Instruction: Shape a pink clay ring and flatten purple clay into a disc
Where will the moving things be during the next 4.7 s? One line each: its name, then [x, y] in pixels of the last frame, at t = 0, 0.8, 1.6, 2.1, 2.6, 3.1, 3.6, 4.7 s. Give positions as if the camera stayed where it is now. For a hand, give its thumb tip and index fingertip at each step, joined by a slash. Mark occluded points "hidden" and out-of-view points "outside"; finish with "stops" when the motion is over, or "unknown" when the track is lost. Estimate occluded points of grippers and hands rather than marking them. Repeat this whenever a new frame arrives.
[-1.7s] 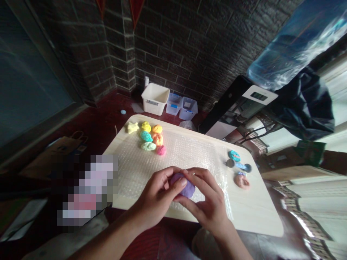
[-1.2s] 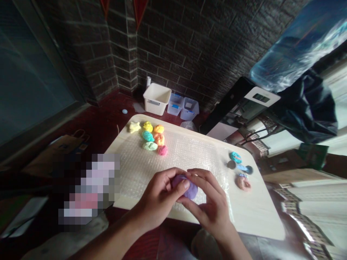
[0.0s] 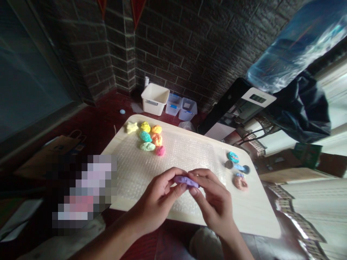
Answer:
purple clay disc: [187, 181] [188, 188] [188, 190] [187, 188] [184, 184] [186, 186] [187, 190] [190, 196]
left hand: [191, 185]/[194, 179] [191, 182]/[191, 182] [195, 189]/[196, 184] [193, 186]/[193, 181] [189, 179]/[189, 176] [188, 180]/[190, 178] [190, 182]/[191, 182] [194, 188]/[194, 191]
right hand: [192, 189]/[188, 177] [183, 203]/[183, 176] [182, 206]/[184, 177] [180, 203]/[185, 175] [180, 199]/[188, 169] [178, 202]/[189, 168] [177, 203]/[183, 174] [177, 206]/[183, 170]

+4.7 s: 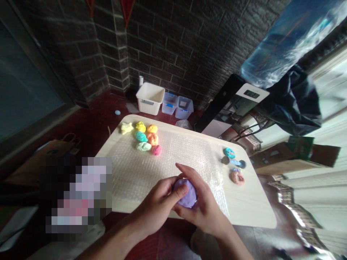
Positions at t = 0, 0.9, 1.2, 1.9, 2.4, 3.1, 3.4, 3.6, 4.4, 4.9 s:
purple clay disc: [185, 193] [183, 187] [182, 184] [179, 181] [180, 182] [178, 184] [180, 184] [181, 184] [187, 192] [201, 187]
left hand: [189, 185]/[191, 188] [185, 178]/[185, 186] [185, 178]/[186, 179] [184, 176]/[184, 173] [183, 175]/[184, 174] [182, 176]/[185, 179] [183, 176]/[187, 181] [182, 176]/[185, 183] [190, 186]/[191, 194] [174, 171]/[178, 181]
right hand: [173, 204]/[178, 168] [175, 199]/[179, 170] [176, 198]/[180, 168] [176, 195]/[180, 165] [174, 197]/[181, 166] [172, 199]/[176, 170] [172, 200]/[178, 171] [171, 203]/[179, 166] [177, 206]/[175, 182] [186, 203]/[189, 180]

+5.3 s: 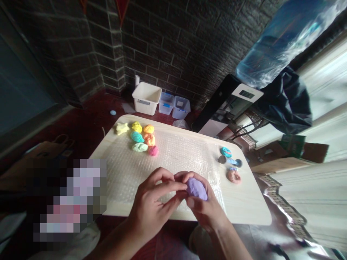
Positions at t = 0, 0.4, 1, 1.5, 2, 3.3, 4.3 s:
purple clay disc: [197, 189] [198, 192] [200, 190] [184, 187] [187, 201] [186, 194] [185, 202]
left hand: [181, 189]/[188, 187] [182, 191]/[190, 193] [172, 182]/[177, 183] [184, 186]/[181, 191] [189, 200]/[188, 198] [192, 200]/[188, 198] [192, 210]/[189, 206]
right hand: [186, 206]/[183, 183] [190, 212]/[184, 190] [182, 198]/[186, 187] [172, 202]/[180, 175] [172, 218]/[172, 193] [175, 201]/[178, 185] [174, 210]/[175, 196]

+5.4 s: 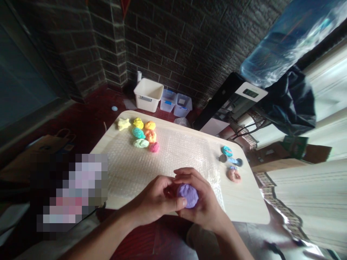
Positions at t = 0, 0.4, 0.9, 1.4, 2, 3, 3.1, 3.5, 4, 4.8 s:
purple clay disc: [188, 196] [188, 192] [190, 194] [181, 176] [186, 190] [188, 188] [185, 187] [188, 193] [205, 174] [168, 177]
left hand: [188, 203]/[185, 198] [196, 201]/[190, 196] [195, 201]/[191, 200] [182, 182]/[181, 173] [188, 187]/[188, 191] [188, 184]/[187, 184] [189, 185]/[186, 186] [190, 189]/[188, 187] [169, 166]/[176, 176] [163, 161]/[176, 165]
right hand: [177, 208]/[173, 184] [176, 199]/[177, 183] [175, 202]/[178, 188] [182, 192]/[187, 163] [174, 197]/[175, 177] [174, 196]/[180, 176] [173, 199]/[180, 170] [173, 202]/[176, 183] [204, 173]/[200, 173] [185, 172]/[184, 161]

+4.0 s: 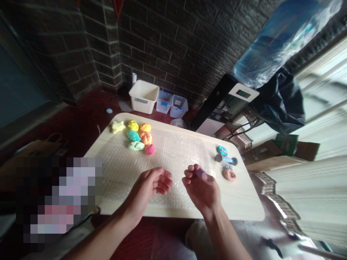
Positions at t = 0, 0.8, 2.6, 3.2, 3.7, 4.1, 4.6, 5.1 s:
purple clay disc: [200, 174] [163, 179] hidden [170, 178] [179, 186] [178, 187] [174, 178] [177, 182]
left hand: [164, 168]/[171, 178] [158, 163]/[170, 167] [153, 167]/[163, 179] [175, 179]/[177, 174] [182, 191]/[182, 177] [182, 192]/[181, 178] [181, 187]/[174, 174] [180, 187]/[178, 182]
right hand: [198, 174]/[194, 173] [180, 174]/[179, 162] [160, 184]/[153, 171] [165, 191]/[170, 169] [180, 198]/[178, 178] [180, 197]/[177, 181] [176, 191]/[177, 176] [172, 191]/[176, 185]

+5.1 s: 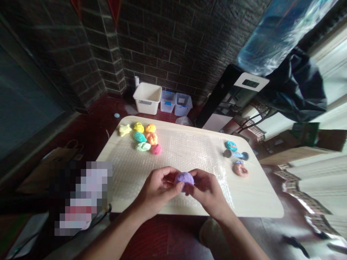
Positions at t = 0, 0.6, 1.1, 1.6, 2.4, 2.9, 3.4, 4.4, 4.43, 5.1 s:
purple clay disc: [184, 180] [184, 179] [183, 178] [182, 174] [177, 179] [181, 184] [203, 221] [183, 201] [184, 201] [177, 180]
left hand: [187, 185]/[185, 180] [187, 180]/[185, 179] [185, 175]/[184, 176] [180, 172]/[179, 166] [151, 160]/[154, 158] [117, 174]/[125, 170] [205, 177]/[205, 184] [184, 201]/[182, 194] [184, 202]/[181, 193] [174, 184]/[173, 175]
right hand: [180, 189]/[184, 183] [187, 181]/[185, 181] [187, 177]/[183, 178] [187, 176]/[185, 166] [179, 188]/[180, 177] [182, 194]/[187, 181] [204, 236]/[203, 218] [189, 203]/[184, 195] [190, 202]/[186, 195] [178, 190]/[177, 174]

